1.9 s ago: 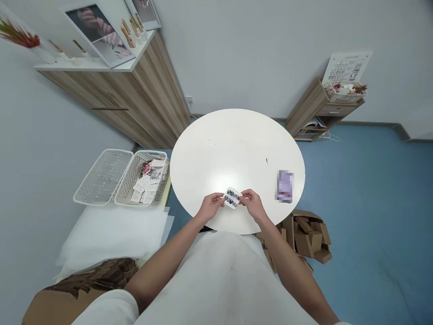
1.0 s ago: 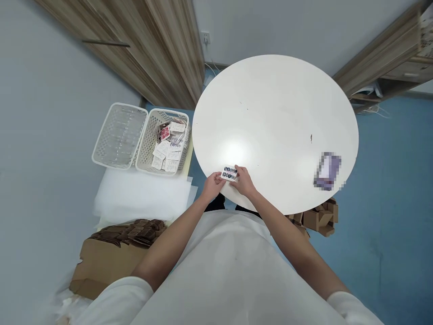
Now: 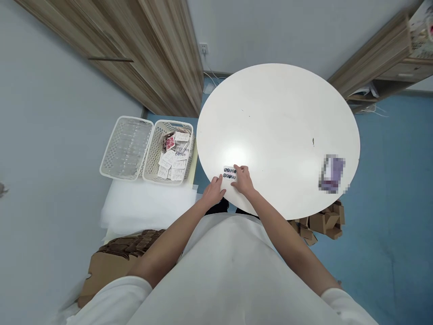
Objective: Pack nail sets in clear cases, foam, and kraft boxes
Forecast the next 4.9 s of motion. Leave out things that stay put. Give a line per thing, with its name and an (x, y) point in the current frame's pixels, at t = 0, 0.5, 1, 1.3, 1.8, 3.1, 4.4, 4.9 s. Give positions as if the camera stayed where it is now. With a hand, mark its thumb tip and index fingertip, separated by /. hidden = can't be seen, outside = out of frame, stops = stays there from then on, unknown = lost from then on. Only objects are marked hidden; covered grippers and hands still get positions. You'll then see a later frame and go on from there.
white card of dark press-on nails: (229, 173) (230, 173) (216, 164) (212, 159) stops
left hand: (225, 190)/(222, 176) (230, 194)/(229, 180) (216, 181)/(216, 170) (211, 176)/(212, 165) (211, 177)/(211, 165) (189, 233)/(178, 216) (114, 176)/(95, 166) (115, 178)/(93, 168)
right hand: (232, 184)/(234, 166) (234, 198)/(233, 181) (217, 184)/(217, 171) (213, 179)/(214, 166) unknown

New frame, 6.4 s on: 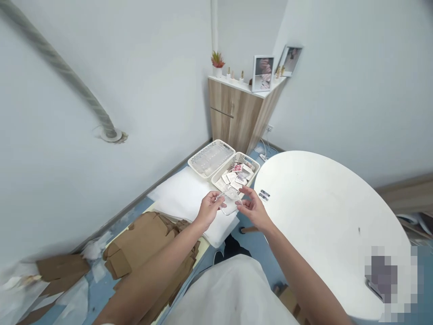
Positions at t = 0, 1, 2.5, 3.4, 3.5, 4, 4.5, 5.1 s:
clear hinged plastic case: (229, 199) (329, 255) (345, 251) (342, 252) (342, 252) (344, 247) (336, 244) (331, 241)
left hand: (225, 197)/(222, 197) (334, 251)/(324, 244) (342, 261)/(336, 235) (336, 260)/(338, 239) (335, 260)/(337, 239) (335, 250)/(329, 231) (324, 250)/(321, 244) (321, 248)/(318, 231)
right hand: (239, 206)/(242, 188) (345, 259)/(338, 245) (345, 270)/(350, 254) (342, 269)/(349, 252) (342, 270)/(349, 254) (351, 266)/(355, 252) (351, 235)/(343, 247) (340, 262)/(340, 249)

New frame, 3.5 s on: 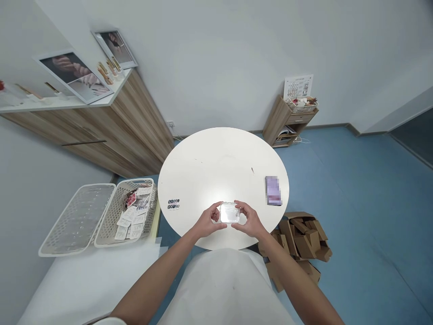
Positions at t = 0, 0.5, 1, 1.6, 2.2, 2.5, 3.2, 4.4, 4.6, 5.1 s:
clear hinged plastic case: (229, 212) (229, 207) (228, 207) (226, 206) (230, 209) (230, 208) (229, 204) stops
left hand: (226, 225)/(225, 204) (224, 216)/(221, 200) (221, 221)/(221, 215) (220, 221)/(217, 205) (229, 225)/(224, 205) (229, 224)/(224, 206) (229, 222)/(224, 210) (170, 220)/(169, 213) (167, 214)/(167, 205) (170, 211)/(170, 200)
right hand: (234, 227)/(235, 208) (236, 220)/(237, 204) (232, 191)/(234, 203) (235, 219)/(235, 206) (237, 224)/(235, 205) (237, 223)/(235, 205) (238, 218)/(234, 210) (198, 219)/(198, 213) (187, 214)/(187, 205) (182, 211)/(181, 200)

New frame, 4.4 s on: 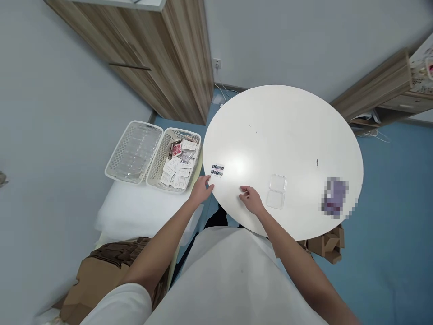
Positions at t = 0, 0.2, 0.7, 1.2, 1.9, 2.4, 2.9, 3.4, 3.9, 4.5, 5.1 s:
white card of dark press-on nails: (217, 170) (217, 170) (217, 170) (218, 170) (230, 182) (271, 205) (277, 202) (276, 199) (275, 199) (274, 200) (276, 204)
left hand: (213, 185)/(211, 177) (210, 177)/(210, 167) (212, 174)/(213, 163) (212, 177)/(215, 164) (225, 189)/(226, 173) (264, 213)/(266, 197) (270, 210)/(271, 195) (268, 206)/(270, 192) (268, 206)/(271, 191) (268, 209)/(270, 200) (270, 205)/(265, 195)
right hand: (241, 196)/(240, 189) (230, 185)/(231, 175) (223, 179)/(224, 167) (223, 179)/(224, 167) (235, 192)/(238, 174) (275, 216)/(276, 199) (281, 212)/(281, 195) (281, 209)/(279, 193) (279, 209)/(278, 193) (277, 211)/(276, 198) (285, 207)/(283, 196)

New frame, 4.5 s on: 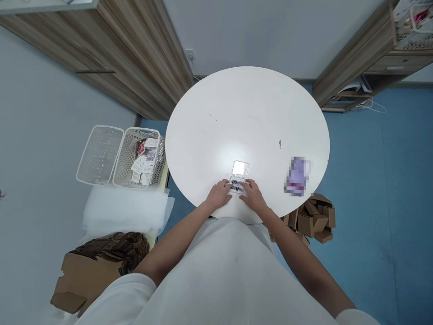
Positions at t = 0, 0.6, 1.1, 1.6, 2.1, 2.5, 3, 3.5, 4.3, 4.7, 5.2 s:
white card of dark press-on nails: (237, 187) (234, 191) (230, 200) (228, 204) (218, 210) (217, 212) (216, 205) (221, 203) (233, 200) (226, 192) (193, 177)
clear hinged plastic case: (238, 178) (234, 183) (230, 191) (228, 195) (220, 201) (220, 203) (217, 204) (221, 202) (233, 200) (226, 192) (193, 177)
left hand: (231, 196)/(234, 187) (230, 192)/(227, 183) (223, 197)/(223, 193) (222, 207)/(221, 195) (208, 211)/(213, 199) (207, 208)/(213, 203) (206, 203)/(212, 197) (215, 209)/(219, 196) (227, 217)/(227, 185) (222, 206)/(214, 181) (190, 188)/(184, 170)
right hand: (242, 197)/(240, 185) (243, 193)/(242, 182) (241, 200)/(241, 190) (238, 204)/(241, 194) (231, 198)/(231, 189) (230, 203)/(232, 195) (227, 208)/(231, 194) (224, 215)/(235, 194) (241, 211)/(244, 188) (233, 205)/(236, 181) (199, 187)/(201, 167)

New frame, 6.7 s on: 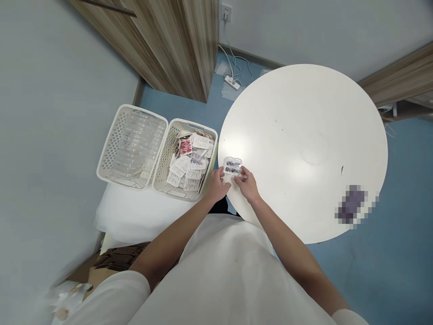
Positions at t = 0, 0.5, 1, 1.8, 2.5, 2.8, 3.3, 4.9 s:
white foam sheet: (145, 213) (145, 213) (145, 213) (145, 213) (145, 213) (145, 213) (145, 213) (197, 238)
left hand: (228, 183)/(224, 168) (228, 182)/(224, 166) (228, 190)/(222, 176) (240, 251)/(235, 237) (185, 265)/(178, 251) (173, 236)/(169, 226) (163, 211)/(169, 210) (177, 237)/(167, 227)
right hand: (237, 178)/(241, 166) (235, 177)/(239, 165) (240, 193)/(246, 179) (250, 247)/(243, 232) (198, 252)/(192, 236) (182, 232)/(175, 220) (178, 225)/(162, 216) (203, 252)/(182, 248)

